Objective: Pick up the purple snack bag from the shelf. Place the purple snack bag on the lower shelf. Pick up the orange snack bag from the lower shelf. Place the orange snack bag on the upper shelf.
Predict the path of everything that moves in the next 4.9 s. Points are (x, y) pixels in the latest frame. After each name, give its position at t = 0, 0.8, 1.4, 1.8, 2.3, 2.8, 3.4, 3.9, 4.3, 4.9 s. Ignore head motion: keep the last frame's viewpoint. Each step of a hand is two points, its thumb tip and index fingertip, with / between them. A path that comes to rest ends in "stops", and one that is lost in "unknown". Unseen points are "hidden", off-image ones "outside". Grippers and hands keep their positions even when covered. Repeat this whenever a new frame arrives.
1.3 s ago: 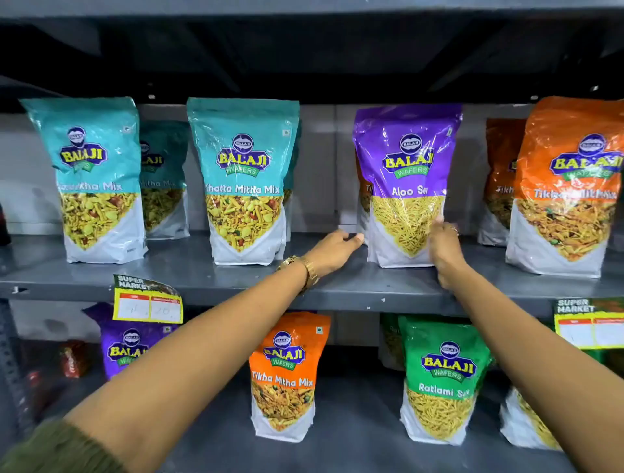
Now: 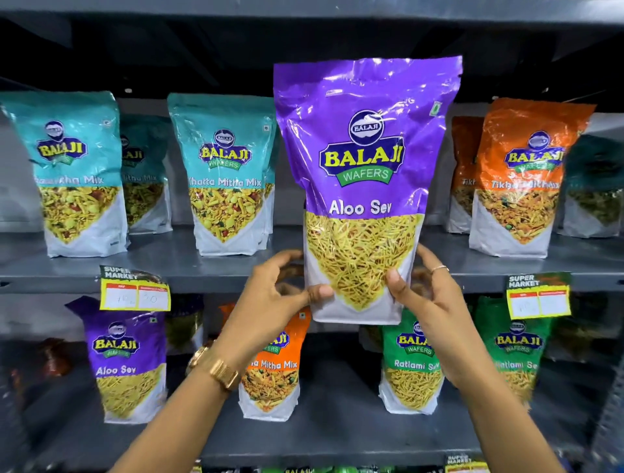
purple Aloo Sev snack bag: (364, 190) (346, 389) (342, 365) (336, 359) stops
orange Tikha Mitha snack bag: (273, 366) (273, 366) (273, 366) (273, 366) (273, 366) (251, 351) (191, 410) (258, 329) (375, 190) (394, 178)
left hand: (338, 292)/(325, 260) outside/(307, 427) (329, 427)/(314, 394) (321, 419)/(311, 391) (268, 392)/(221, 376) (261, 392)/(237, 378) (212, 468)/(184, 451) (266, 411)/(230, 380) (377, 256)/(333, 243) (404, 206)/(374, 204)
right hand: (387, 274)/(392, 243) (360, 465)/(374, 421) (353, 417)/(370, 390) (348, 412)/(367, 389) (274, 416)/(284, 406) (263, 399)/(281, 382) (225, 464)/(245, 446) (289, 421)/(301, 375) (397, 273)/(402, 248) (412, 220)/(416, 208)

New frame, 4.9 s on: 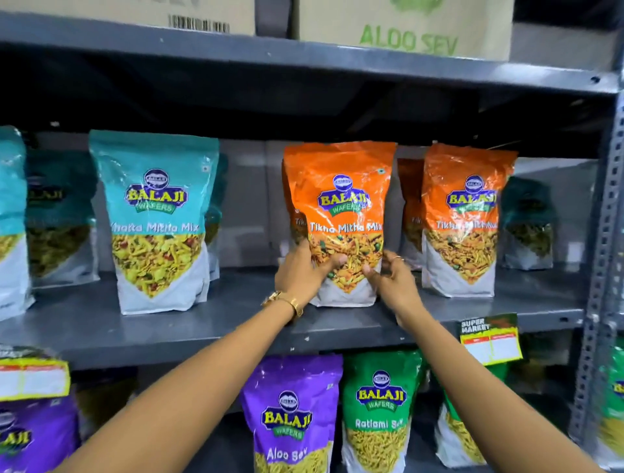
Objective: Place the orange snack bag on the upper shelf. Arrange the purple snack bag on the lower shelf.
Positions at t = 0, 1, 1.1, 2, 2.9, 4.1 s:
purple Aloo Sev snack bag: (291, 427) (291, 427) (291, 427) (290, 432) (209, 422) (195, 422)
orange Tikha Mitha snack bag: (342, 223) (337, 224) (336, 223) (338, 257) stops
left hand: (352, 254)/(324, 250) (338, 295)/(308, 260) (339, 295)/(306, 258) outside/(258, 456) outside/(182, 472) outside
right hand: (362, 266)/(366, 252) (359, 272)/(364, 253) (358, 272)/(363, 256) outside outside/(235, 460) outside/(230, 466)

